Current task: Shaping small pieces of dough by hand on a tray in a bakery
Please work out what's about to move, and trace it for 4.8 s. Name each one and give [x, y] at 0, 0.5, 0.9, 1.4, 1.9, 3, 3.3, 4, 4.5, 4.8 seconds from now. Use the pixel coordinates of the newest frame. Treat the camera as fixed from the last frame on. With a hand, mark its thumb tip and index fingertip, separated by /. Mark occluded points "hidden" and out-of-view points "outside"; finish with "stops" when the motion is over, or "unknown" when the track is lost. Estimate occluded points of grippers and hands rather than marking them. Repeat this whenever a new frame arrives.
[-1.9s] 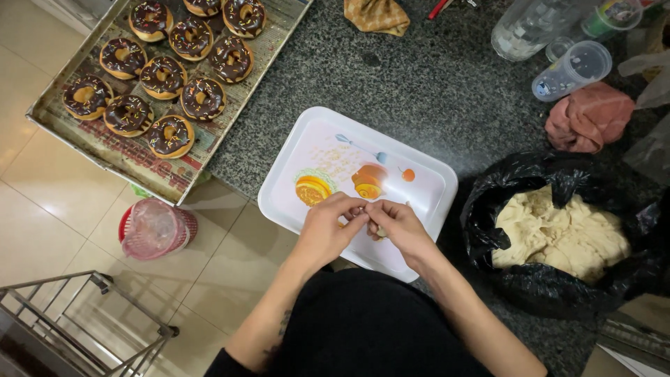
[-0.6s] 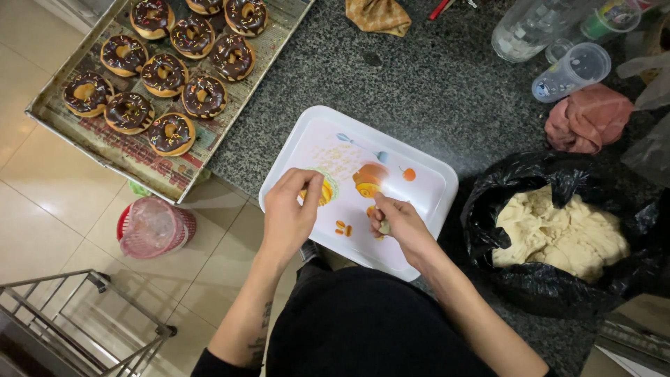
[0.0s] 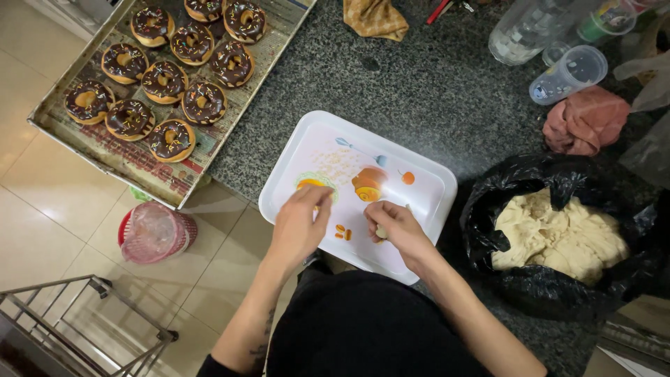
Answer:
left hand: [327, 201]/[334, 191] [361, 216]/[359, 217] [334, 193]/[330, 205] [319, 180]/[313, 193] [306, 174]/[302, 161] [361, 211]/[359, 212] [336, 192]/[335, 203] [318, 180]/[319, 181] [307, 197]/[318, 184] [350, 210]/[352, 197]

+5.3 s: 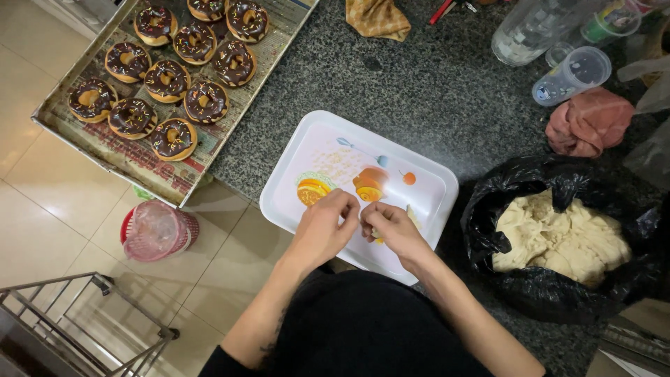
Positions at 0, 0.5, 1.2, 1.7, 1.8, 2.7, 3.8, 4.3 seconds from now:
left hand: [358, 212]/[358, 213] [335, 192]/[335, 198] [311, 192]/[317, 181] [360, 221]/[365, 213] [357, 220]/[360, 217] [332, 194]/[335, 196] [315, 194]/[325, 187] [362, 217]/[365, 213]

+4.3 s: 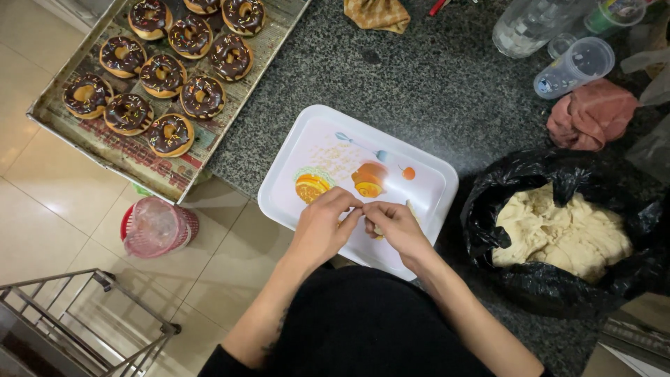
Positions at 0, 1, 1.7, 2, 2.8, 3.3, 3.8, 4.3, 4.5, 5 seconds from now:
small lump of pale dough: [378, 229] [375, 228] [374, 225] [370, 224] [361, 215] [365, 224] [371, 229] stops
left hand: [359, 213]/[363, 209] [335, 191]/[335, 193] [318, 194]/[322, 182] [349, 209]/[351, 200] [353, 207]/[354, 208] [316, 183]/[322, 179] [357, 214]/[362, 210] [356, 212]/[361, 210] [356, 210]/[359, 209] [337, 192]/[332, 198]
right hand: [364, 211]/[356, 215] [363, 204]/[355, 211] [365, 212]/[358, 202] [365, 213]/[358, 195] [359, 213]/[351, 198] [364, 221]/[348, 207] [360, 206]/[354, 218] [360, 208]/[354, 216] [361, 209]/[356, 216] [364, 199]/[361, 217]

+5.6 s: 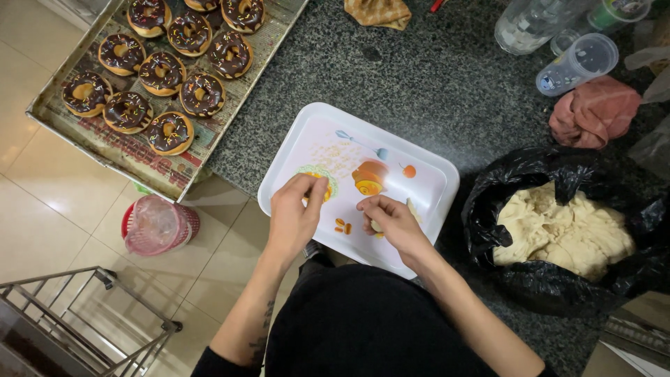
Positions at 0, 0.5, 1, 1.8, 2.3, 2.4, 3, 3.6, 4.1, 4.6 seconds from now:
left hand: [324, 179]/[325, 193] [316, 189]/[325, 177] [360, 213]/[363, 208] [332, 189]/[333, 194] [320, 178]/[321, 191] [316, 175]/[315, 193] [355, 210]/[357, 195] [356, 210]/[357, 210] [341, 196]/[331, 206] [328, 181]/[317, 202]
right hand: [363, 205]/[358, 211] [370, 203]/[367, 216] [364, 206]/[358, 215] [362, 206]/[363, 216] [366, 200]/[372, 220] [366, 199]/[374, 220] [361, 207]/[357, 214] [362, 212]/[358, 217] [364, 204]/[368, 221] [365, 202]/[366, 222]

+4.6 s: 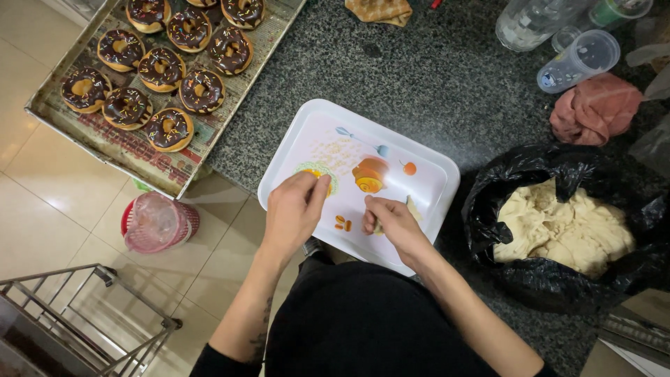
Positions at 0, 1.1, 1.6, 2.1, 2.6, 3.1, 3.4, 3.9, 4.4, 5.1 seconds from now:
left hand: [328, 178]/[317, 200] [359, 210]/[362, 201] [357, 209]/[358, 209] [330, 184]/[331, 188] [323, 186]/[323, 170] [359, 213]/[362, 205] [355, 207]/[356, 209] [330, 183]/[333, 191] [325, 176]/[329, 184] [327, 184]/[334, 176]
right hand: [365, 199]/[366, 219] [361, 205]/[357, 211] [360, 206]/[359, 213] [363, 203]/[364, 213] [366, 199]/[365, 216] [360, 209]/[352, 212] [361, 208]/[351, 212] [362, 203]/[352, 209] [364, 203]/[354, 204] [364, 203]/[355, 201]

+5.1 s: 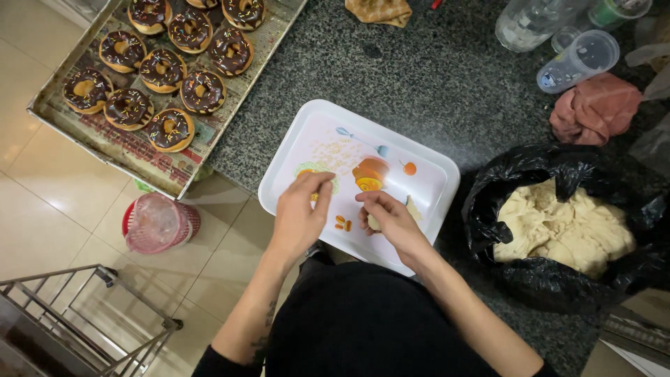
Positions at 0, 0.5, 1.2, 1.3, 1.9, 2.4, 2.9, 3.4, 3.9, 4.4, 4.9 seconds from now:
left hand: [327, 183]/[334, 176] [366, 218]/[366, 212] [331, 191]/[331, 188] [336, 194]/[336, 186] [359, 207]/[365, 196] [357, 208]/[362, 201] [331, 189]/[331, 190] [338, 188]/[333, 197] [336, 180]/[326, 205] [342, 197]/[346, 182] [356, 208]/[355, 208]
right hand: [365, 202]/[355, 200] [370, 193]/[361, 188] [370, 210]/[353, 210] [367, 215]/[350, 213] [364, 201]/[362, 208] [361, 206]/[358, 211] [368, 202]/[366, 211] [365, 196]/[368, 211] [365, 196]/[368, 208] [365, 198]/[365, 209] [360, 202]/[360, 213]

